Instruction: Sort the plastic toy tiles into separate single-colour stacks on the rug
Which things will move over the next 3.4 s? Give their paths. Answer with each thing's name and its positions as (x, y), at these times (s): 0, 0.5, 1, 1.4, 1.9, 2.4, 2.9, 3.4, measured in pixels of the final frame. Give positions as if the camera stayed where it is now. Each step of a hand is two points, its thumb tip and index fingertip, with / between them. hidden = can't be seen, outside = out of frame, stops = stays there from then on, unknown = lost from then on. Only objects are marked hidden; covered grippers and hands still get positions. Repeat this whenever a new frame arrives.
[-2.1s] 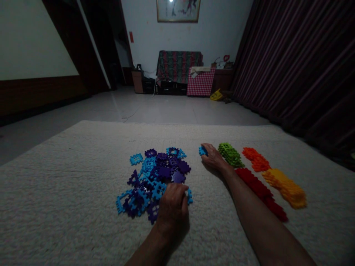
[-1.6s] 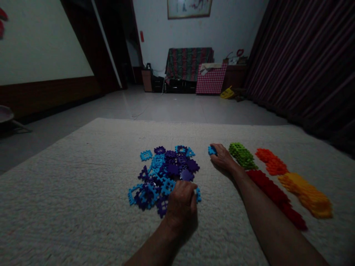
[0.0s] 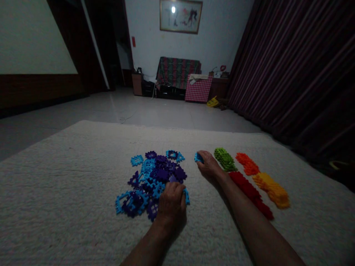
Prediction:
light blue square frame tile: (186, 197) (186, 197) (186, 197) (186, 197) (186, 197) (185, 192) (191, 191) (190, 190)
left hand: (180, 192)/(186, 191) (181, 193)/(187, 193) (180, 193)/(186, 191) (180, 193)/(185, 189) (181, 201)/(178, 186) (181, 194)/(180, 181) (148, 173)/(146, 168) (144, 168)/(142, 162)
right hand: (199, 161)/(195, 155) (202, 159)/(197, 150) (202, 159)/(197, 147) (197, 179)/(189, 167) (193, 182)/(188, 179) (187, 186)/(185, 187) (192, 181)/(190, 178) (194, 183)/(189, 181)

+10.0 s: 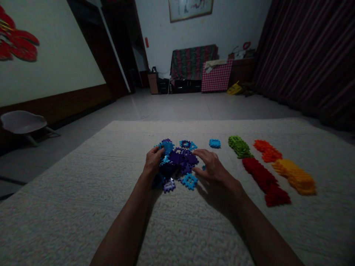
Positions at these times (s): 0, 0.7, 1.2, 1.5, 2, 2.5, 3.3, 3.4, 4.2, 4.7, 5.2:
bunch of light blue tiles: (165, 149) (163, 155) (185, 158) (190, 157) (220, 165) (212, 169) (209, 170) (209, 170) (209, 170) (209, 170) hidden
light blue square frame tile: (185, 144) (185, 144) (185, 144) (185, 144) (185, 144) (185, 144) (185, 144) (185, 144) (185, 144) (186, 143) (195, 147)
left hand: (165, 149)/(165, 147) (164, 152)/(163, 152) (183, 156)/(183, 155) (188, 158)/(189, 158) (186, 160)/(187, 156) (185, 162)/(190, 159) (186, 169)/(186, 166) (185, 165)/(185, 162) (186, 152)/(184, 154) (185, 147)/(186, 143) (196, 148)/(194, 143)
right hand: (191, 169)/(188, 156) (184, 167)/(179, 166) (184, 162)/(188, 150) (192, 159)/(193, 148) (223, 160)/(218, 153) (210, 158)/(209, 154) (200, 172)/(202, 162) (200, 168)/(202, 159) (210, 156)/(208, 159) (213, 155)/(210, 160) (203, 176)/(204, 158)

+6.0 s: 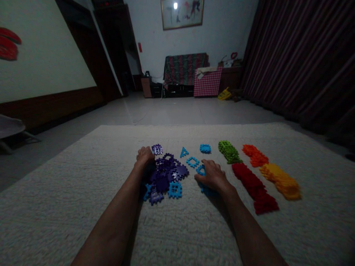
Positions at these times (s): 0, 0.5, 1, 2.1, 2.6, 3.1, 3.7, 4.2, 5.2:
light blue patterned square tile: (167, 155) (180, 155) (194, 162) hidden hidden hidden hidden hidden hidden
left hand: (152, 155)/(150, 151) (183, 157)/(180, 150) (191, 162)/(193, 158) (145, 170)/(146, 170) (144, 170)/(146, 170) (146, 164)/(147, 166) (182, 158)/(185, 157) (182, 163)/(185, 159) (167, 168)/(171, 163)
right hand: (198, 175)/(202, 161) (199, 173)/(202, 163) (196, 173)/(195, 161) (194, 171)/(194, 163) (195, 171)/(194, 163) (195, 172)/(194, 163) (206, 164)/(203, 155) (191, 170)/(188, 161) (181, 179)/(176, 172)

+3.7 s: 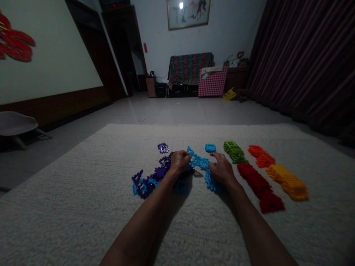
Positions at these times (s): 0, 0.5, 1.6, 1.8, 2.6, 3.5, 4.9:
light blue window tile: (182, 187) (182, 187) (182, 187) (180, 187) (155, 188) (159, 181) (195, 169)
left hand: (188, 156)/(191, 156) (187, 161)/(190, 158) (173, 166)/(177, 161) (170, 177)/(175, 171) unknown
right hand: (211, 163)/(209, 154) (196, 168)/(193, 160) (187, 176)/(182, 170) (180, 191)/(177, 179) (156, 193)/(153, 179) (156, 183)/(158, 178) (201, 169)/(198, 170)

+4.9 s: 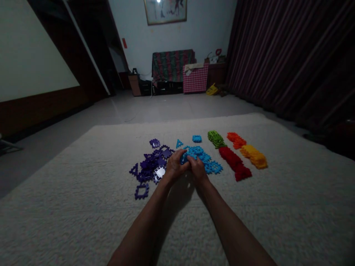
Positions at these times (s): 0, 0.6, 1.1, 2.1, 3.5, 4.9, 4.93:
left hand: (189, 163)/(189, 151) (184, 161)/(184, 158) (173, 158)/(176, 158) (189, 149)/(191, 146) (191, 146)/(195, 147) (187, 141)/(188, 144) (187, 141)/(188, 144)
right hand: (190, 156)/(188, 157) (202, 156)/(206, 151) (203, 157)/(204, 153) (196, 151)/(196, 145) (196, 155)/(194, 150) (204, 155)/(200, 149) (204, 155)/(200, 149)

